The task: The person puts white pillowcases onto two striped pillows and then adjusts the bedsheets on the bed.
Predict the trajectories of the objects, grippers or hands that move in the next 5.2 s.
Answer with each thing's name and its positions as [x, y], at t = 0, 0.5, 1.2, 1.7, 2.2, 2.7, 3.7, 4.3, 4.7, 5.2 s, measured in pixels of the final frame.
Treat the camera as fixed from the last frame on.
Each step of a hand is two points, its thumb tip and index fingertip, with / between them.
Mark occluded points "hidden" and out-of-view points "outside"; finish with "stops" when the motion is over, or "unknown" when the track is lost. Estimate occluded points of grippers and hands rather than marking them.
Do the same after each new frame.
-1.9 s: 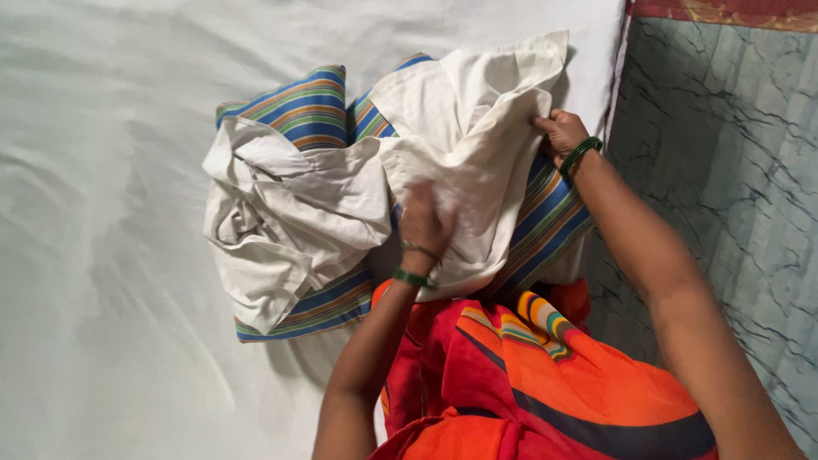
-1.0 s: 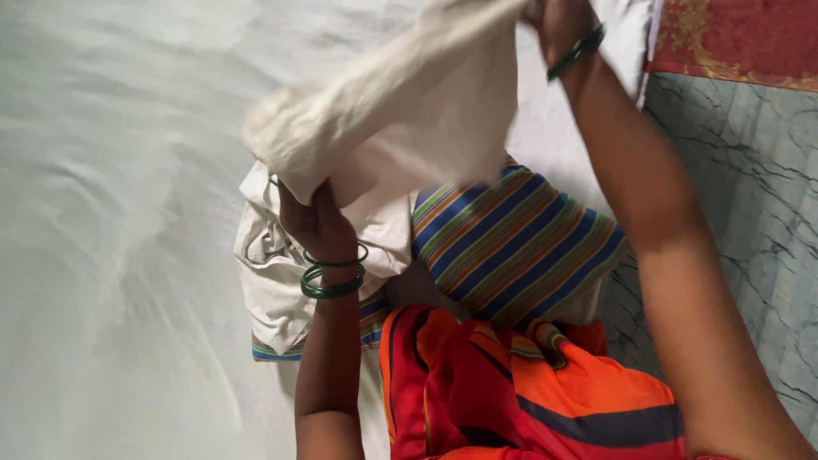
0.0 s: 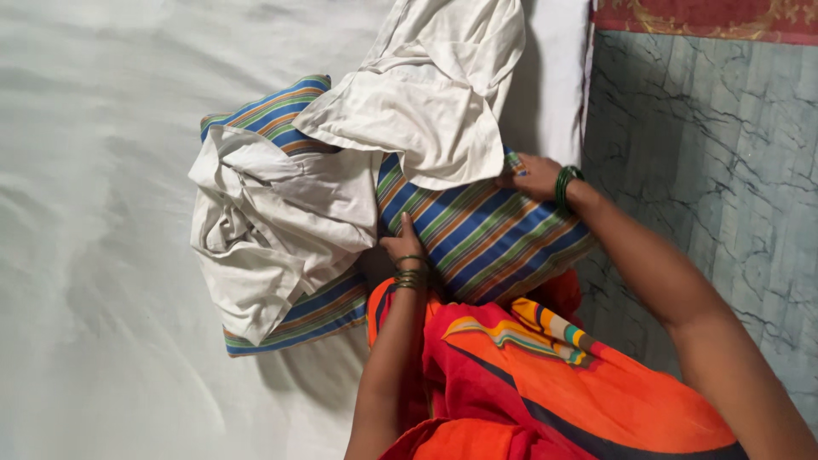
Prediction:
white pillowcase: [428, 92] [428, 92] [428, 92] [428, 92] [492, 109] [495, 139] [478, 76] [483, 77] [483, 77] [489, 89]
blue striped pillow: [479, 230] [519, 222] [534, 231] [556, 226] [678, 248] [740, 197] [515, 213] [518, 206] [524, 227] [518, 232]
left hand: [406, 213]/[394, 236] [484, 231]/[487, 244] [466, 226]/[485, 236] [468, 177]/[454, 161] [453, 216]/[445, 199] [451, 247]/[441, 244] [446, 219]/[453, 217] [441, 223]/[445, 219] [428, 168]/[430, 159] [439, 131]/[444, 102]
right hand: [498, 180]/[511, 162] [568, 187]/[582, 167] [500, 223]/[510, 189] [563, 209]/[551, 192] [732, 292]/[727, 263] [690, 275]/[708, 248] [483, 266]/[485, 191] [518, 224]/[517, 182] [537, 269]/[541, 231] [546, 266]/[532, 234]

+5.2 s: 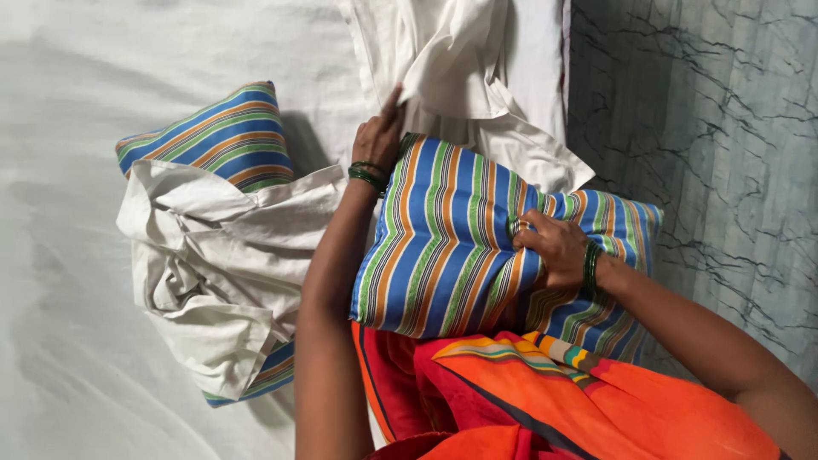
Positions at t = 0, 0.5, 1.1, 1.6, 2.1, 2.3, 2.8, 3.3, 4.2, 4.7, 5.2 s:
white pillowcase: [454, 77] [430, 61] [448, 136] [440, 135] [438, 148] [420, 155] [387, 182] [514, 124] [498, 77] [455, 96] [440, 117]
blue striped pillow: [505, 249] [532, 196] [574, 235] [574, 233] [581, 227] [579, 226] [569, 238] [618, 288] [541, 238] [543, 243] [550, 246]
left hand: [402, 125]/[403, 92] [365, 158]/[385, 113] [503, 229]/[536, 194] [480, 230]/[481, 225] [526, 172]/[516, 144] [515, 123]/[502, 86] [464, 111]/[455, 106] [666, 195]/[663, 186] [477, 175]/[476, 160] [475, 177]/[465, 141] [535, 168]/[538, 148]
right hand: [538, 272]/[520, 242] [553, 209]/[564, 173] [536, 164]/[540, 145] [525, 189]/[532, 154] [487, 228]/[500, 197] [488, 243]/[487, 205] [474, 275]/[464, 246] [506, 232]/[502, 215] [528, 143]/[558, 116] [503, 168]/[518, 132] [487, 209]/[502, 177]

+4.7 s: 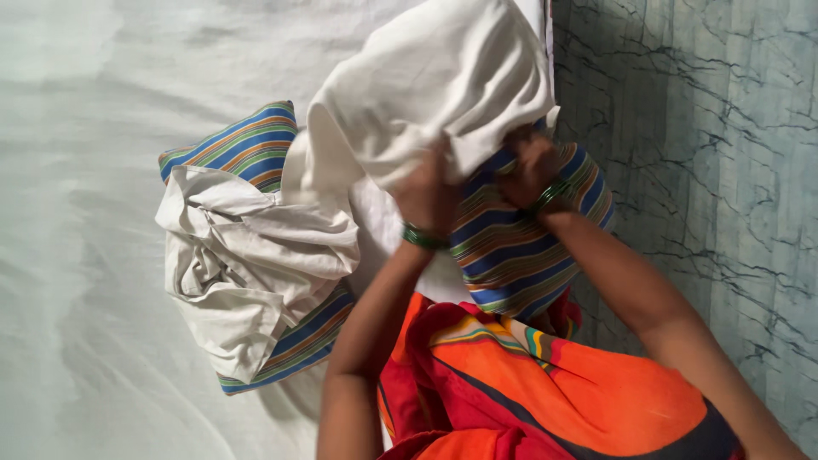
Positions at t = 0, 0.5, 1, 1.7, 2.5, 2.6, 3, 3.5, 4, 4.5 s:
white pillowcase: [428, 92] [419, 112] [464, 115] [384, 161] [491, 107] [499, 96] [524, 95] [553, 84] [531, 106] [450, 138]
blue striped pillow: [524, 230] [535, 236] [480, 253] [536, 224] [523, 265] [532, 268] [527, 247] [532, 232] [555, 265] [561, 316]
left hand: [458, 170]/[447, 138] [510, 158]/[511, 141] [583, 246]/[602, 210] [470, 69]/[478, 71] [600, 200]/[606, 183] [564, 196]/[560, 164] [461, 168]/[459, 158] [498, 128]/[495, 123] [550, 217]/[540, 186] [620, 239]/[623, 235]
right hand: [485, 163]/[496, 130] [476, 204]/[488, 174] [507, 191]/[521, 164] [447, 242]/[447, 215] [503, 193]/[513, 169] [512, 170]/[525, 148] [545, 160]/[560, 143] [570, 153]/[585, 136] [559, 159]/[572, 140] [507, 177]/[512, 158]

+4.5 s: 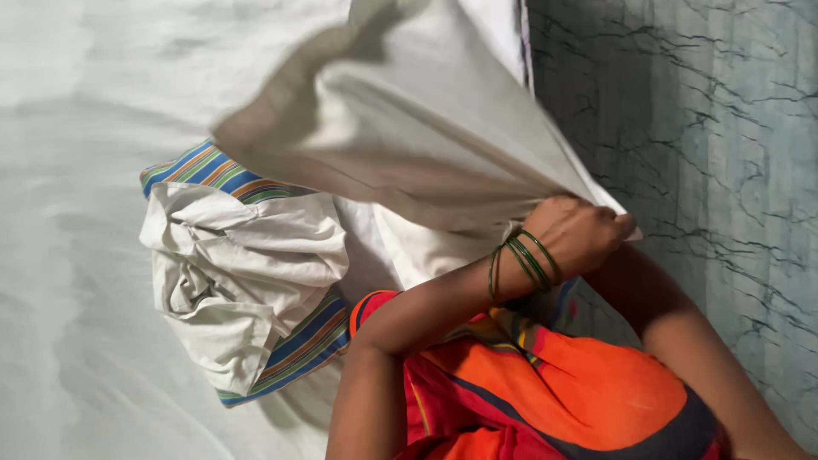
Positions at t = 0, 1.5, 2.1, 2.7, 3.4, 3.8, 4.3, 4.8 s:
white pillowcase: [428, 134] [437, 116] [438, 133] [445, 126] [435, 134] [434, 127] [442, 114] [441, 113]
blue striped pillow: [556, 304] [447, 239] [464, 249] [396, 254] [393, 251] [446, 256] [410, 239] [406, 232]
left hand: [607, 225]/[610, 221] [421, 200]/[425, 182] [465, 224]/[461, 212] [467, 227]/[465, 223] [430, 224]/[433, 205] [405, 195]/[396, 170] [481, 225]/[469, 202] [461, 218]/[464, 209]
right hand: [494, 167]/[497, 147] [494, 162]/[493, 148] [474, 168]/[475, 148] [491, 173]/[491, 156] [486, 223]/[479, 216] [478, 231]/[467, 224] [497, 223]/[483, 215] [492, 218]/[494, 206]

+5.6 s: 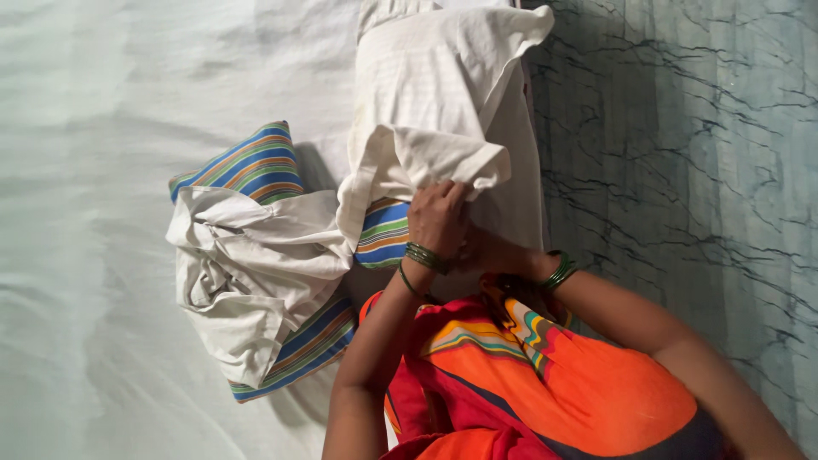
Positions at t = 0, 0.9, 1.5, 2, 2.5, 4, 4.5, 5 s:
white pillowcase: [435, 109] [441, 104] [444, 104] [442, 101] [448, 63] [456, 78] [453, 107] [481, 132]
blue striped pillow: [390, 234] [402, 223] [409, 234] [456, 199] [459, 155] hidden hidden hidden
left hand: [463, 203]/[465, 191] [469, 208]/[459, 194] [461, 188]/[445, 177] [434, 173]/[429, 162] [389, 160]/[374, 154] [449, 178]/[450, 169] [421, 193]/[389, 168] [431, 224]/[408, 222]
right hand: [453, 253]/[445, 229] [476, 143]/[486, 124] [455, 219]/[466, 191] [442, 214]/[439, 205] [483, 147]/[465, 144] [440, 113]/[441, 113] [440, 185]/[443, 182] [601, 152]/[605, 159]

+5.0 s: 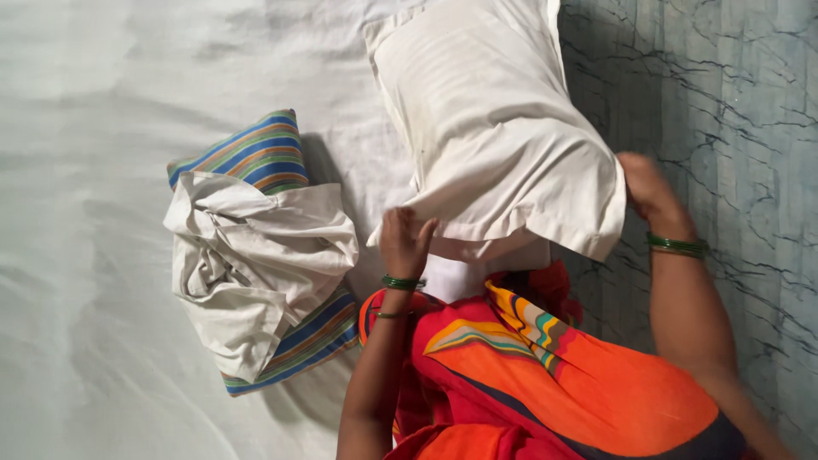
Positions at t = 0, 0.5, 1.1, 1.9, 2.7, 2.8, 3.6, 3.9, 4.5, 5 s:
white pillowcase: [492, 134] [496, 137] [489, 140] [445, 115] [441, 116] [440, 116] [431, 112] [431, 112] [427, 103] [430, 111]
left hand: [438, 224]/[416, 221] [477, 252]/[476, 250] [434, 191]/[431, 210] [372, 177]/[364, 179] [405, 199]/[394, 195] [413, 188]/[396, 177] [464, 225]/[422, 186] [463, 235]/[426, 195] [439, 234]/[422, 202] [441, 235]/[419, 206]
right hand: [610, 162]/[612, 168] [591, 161]/[594, 167] [549, 108]/[560, 121] [522, 104]/[535, 96] [508, 224]/[508, 220] [517, 227]/[516, 222] [436, 158]/[442, 107] [465, 149]/[490, 104] [479, 119]/[515, 97] [468, 101]/[481, 109]

